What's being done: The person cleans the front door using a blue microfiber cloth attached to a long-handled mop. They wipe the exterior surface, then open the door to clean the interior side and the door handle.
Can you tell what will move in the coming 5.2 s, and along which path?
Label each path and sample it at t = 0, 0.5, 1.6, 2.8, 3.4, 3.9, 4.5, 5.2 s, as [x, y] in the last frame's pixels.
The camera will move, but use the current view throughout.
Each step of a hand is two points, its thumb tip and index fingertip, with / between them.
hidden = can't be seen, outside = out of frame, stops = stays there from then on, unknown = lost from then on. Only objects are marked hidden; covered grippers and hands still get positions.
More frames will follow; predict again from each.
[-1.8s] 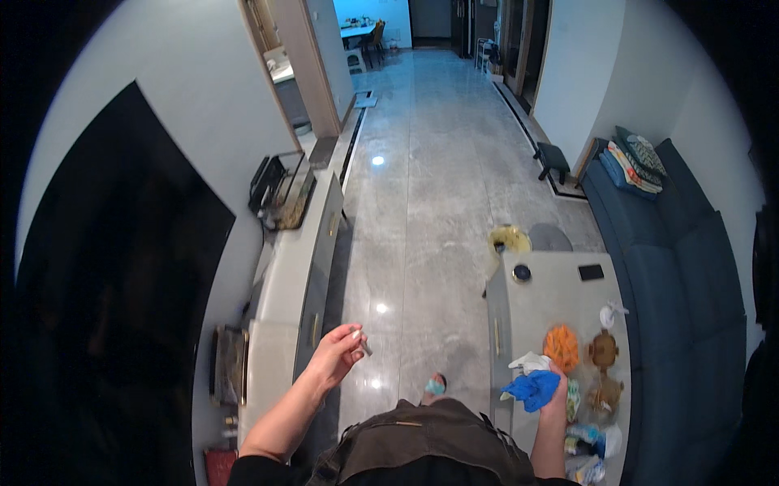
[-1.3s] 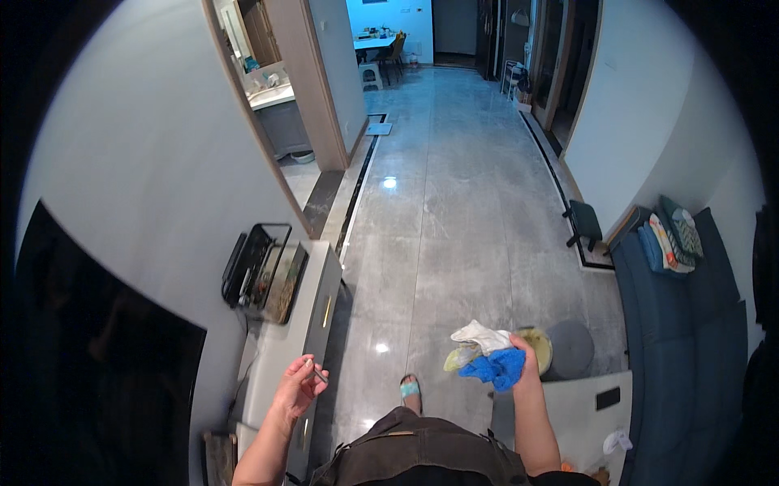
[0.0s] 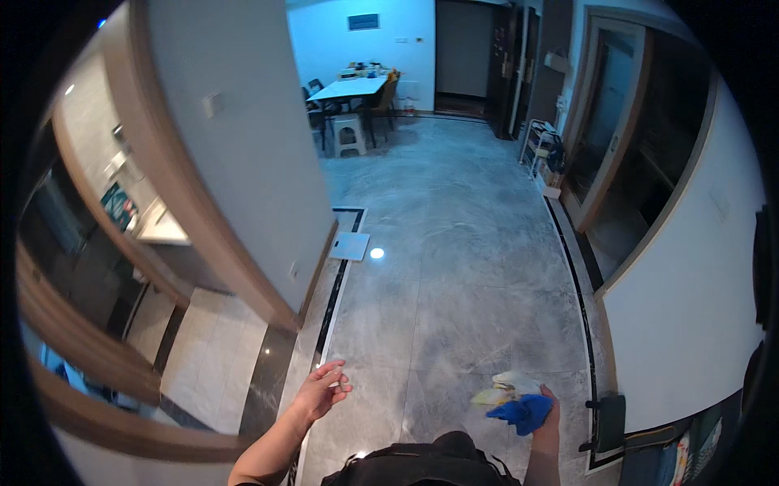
blue microfiber cloth: [523, 413] [503, 254] [448, 127] [417, 82] [420, 74] [415, 70] [420, 81] [426, 89]
off-white rag: [516, 384] [502, 255] [449, 136] [417, 93] [420, 83] [412, 78] [402, 75] [373, 84]
small flat metal tool: [337, 382] [350, 279] hidden [418, 106] [423, 93] hidden hidden hidden
left hand: [337, 371]/[342, 363] [363, 225]/[365, 225] [372, 119]/[371, 121] [412, 79]/[414, 80] [417, 71]/[419, 72] [413, 69]/[412, 69] [399, 70]/[400, 72] [395, 90]/[395, 90]
right hand: [543, 385]/[527, 382] [515, 234]/[505, 236] [452, 118]/[448, 121] [417, 78]/[416, 79] [419, 72]/[418, 72] [413, 69]/[412, 69] [418, 81]/[418, 83] [424, 89]/[424, 91]

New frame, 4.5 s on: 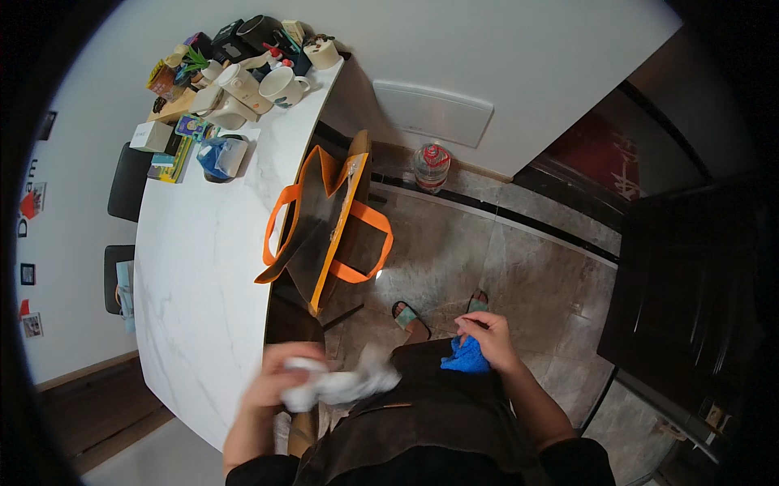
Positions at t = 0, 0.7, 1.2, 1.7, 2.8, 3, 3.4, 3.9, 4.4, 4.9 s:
blue microfiber cloth: [466, 356] [495, 310] [481, 286] [469, 277] [469, 273] [468, 272] [471, 275] [471, 270] [469, 264] [476, 291]
off-white rag: [338, 383] [235, 264] stops
small flat metal tool: hidden hidden [389, 221] [389, 221] [389, 221] [389, 219] [389, 217] [388, 217] [414, 230] [444, 247]
left hand: [307, 378]/[318, 359] [325, 384]/[323, 379] [401, 244]/[392, 238] [387, 237]/[381, 234] [386, 235]/[382, 236] [387, 232]/[385, 233] [387, 230]/[384, 232] [388, 229]/[384, 233] [384, 229]/[381, 232] [440, 264]/[443, 263]
right hand: [460, 323]/[457, 322] [488, 283]/[485, 287] [477, 271]/[473, 277] [484, 268]/[479, 272] [483, 264]/[479, 268] [484, 262]/[479, 266] [487, 265]/[483, 269] [487, 260]/[483, 264] [484, 255]/[479, 259] [477, 273]/[473, 281]

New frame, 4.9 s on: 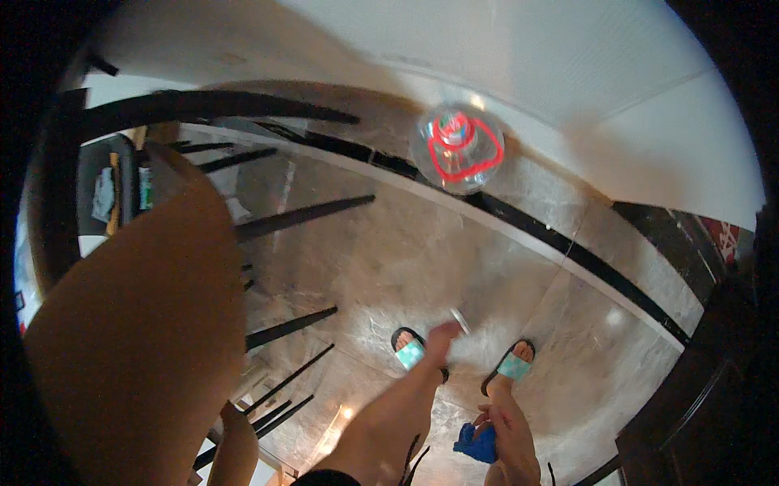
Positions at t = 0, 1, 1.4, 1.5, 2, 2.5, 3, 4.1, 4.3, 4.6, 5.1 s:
blue microfiber cloth: [476, 442] hidden hidden hidden hidden hidden hidden hidden hidden outside outside

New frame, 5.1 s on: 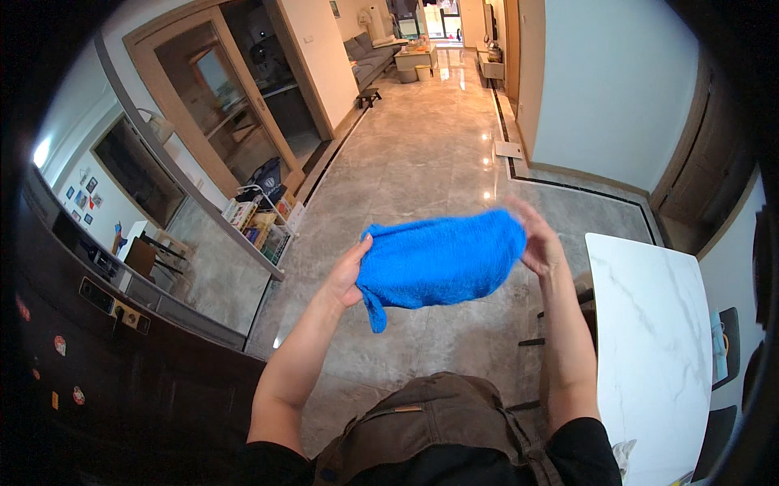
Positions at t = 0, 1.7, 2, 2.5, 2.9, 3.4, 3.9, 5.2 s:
blue microfiber cloth: [441, 260] [415, 249] [377, 197] [347, 172] [287, 178] [236, 191] [220, 217] [204, 164]
long-handled flat mop: hidden hidden hidden [212, 200] [212, 200] [212, 200] [206, 212] [201, 161]
left hand: [372, 233]/[396, 239] [449, 293]/[462, 267] [392, 236]/[396, 216] [338, 175]/[337, 169] [272, 175]/[273, 170] [216, 184]/[219, 187] [200, 211]/[199, 220] [182, 159]/[181, 164]
right hand: [532, 225]/[503, 209] [429, 229]/[407, 233] [391, 182]/[377, 182] [345, 172]/[344, 172] [292, 76]/[295, 85] [258, 78]/[258, 85] [253, 110]/[257, 113] [239, 163]/[242, 164]

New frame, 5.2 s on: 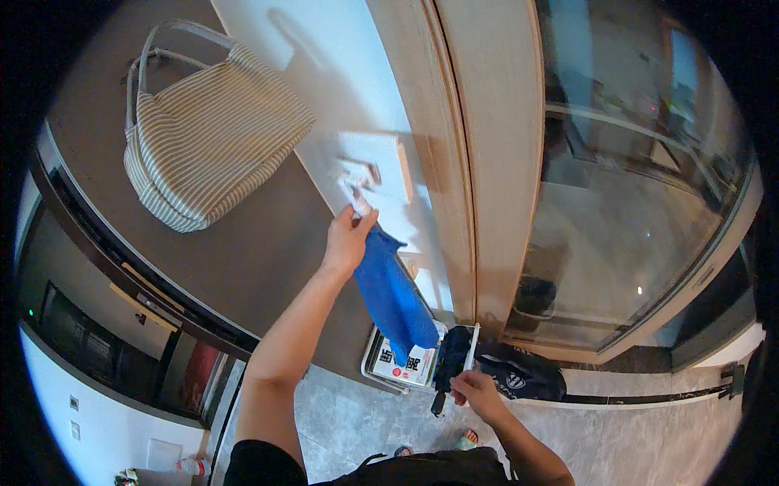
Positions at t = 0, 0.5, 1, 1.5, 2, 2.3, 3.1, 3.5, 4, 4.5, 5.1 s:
blue microfiber cloth: [392, 295] [374, 267] [243, 306] [294, 366] [346, 441] outside outside [125, 448] [107, 420] [91, 369] [85, 311]
long-handled flat mop: [408, 273] [412, 229] [441, 128] [643, 443] [516, 471] outside [372, 471] [245, 445] [186, 423] [156, 377] [112, 350]
left hand: [375, 210]/[372, 209] [385, 154]/[393, 149] [109, 145]/[221, 129] [313, 319]/[319, 311] [260, 336]/[274, 329] [303, 484]/[323, 458] unknown
right hand: [453, 382]/[454, 390] [423, 290]/[439, 257] [408, 232]/[433, 193] outside outside outside outside outside [222, 473]/[240, 478] [182, 416]/[193, 417] [137, 380]/[141, 377]

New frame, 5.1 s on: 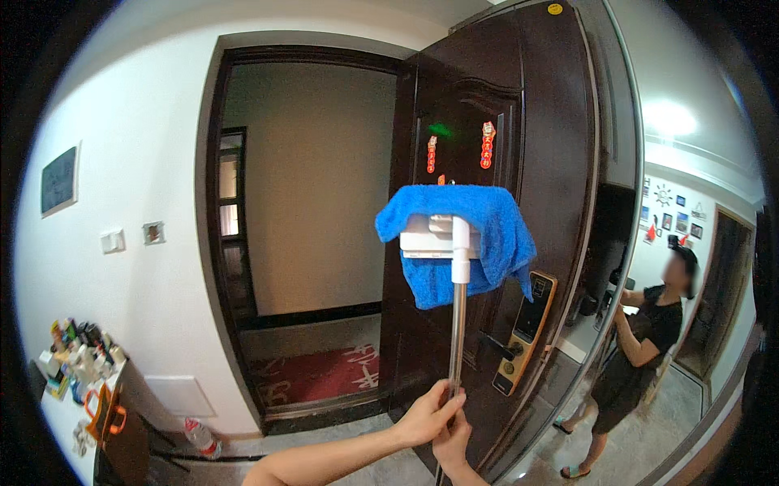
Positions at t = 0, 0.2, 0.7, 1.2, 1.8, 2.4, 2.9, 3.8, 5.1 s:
blue microfiber cloth: [460, 238] [442, 202] [462, 114] [443, 53] [475, 82] [435, 74] [419, 80] [420, 119] [392, 106]
long-handled flat mop: [458, 340] [442, 296] [464, 222] [478, 199] [488, 203] [464, 195] [448, 190] [432, 218] [415, 205]
left hand: [462, 396]/[457, 384] [436, 348]/[439, 353] [441, 224]/[447, 235] [472, 147]/[478, 157] [488, 211]/[484, 216] [475, 162]/[470, 165] [451, 187]/[448, 186] [418, 253]/[418, 251] [413, 210]/[412, 211]
right hand: [437, 411]/[443, 411] [414, 387]/[422, 385] [416, 438]/[415, 440] [453, 365]/[450, 372] [441, 342]/[436, 349] [437, 294]/[435, 307] [425, 282]/[421, 294] [398, 340]/[398, 350] [400, 302]/[396, 314]

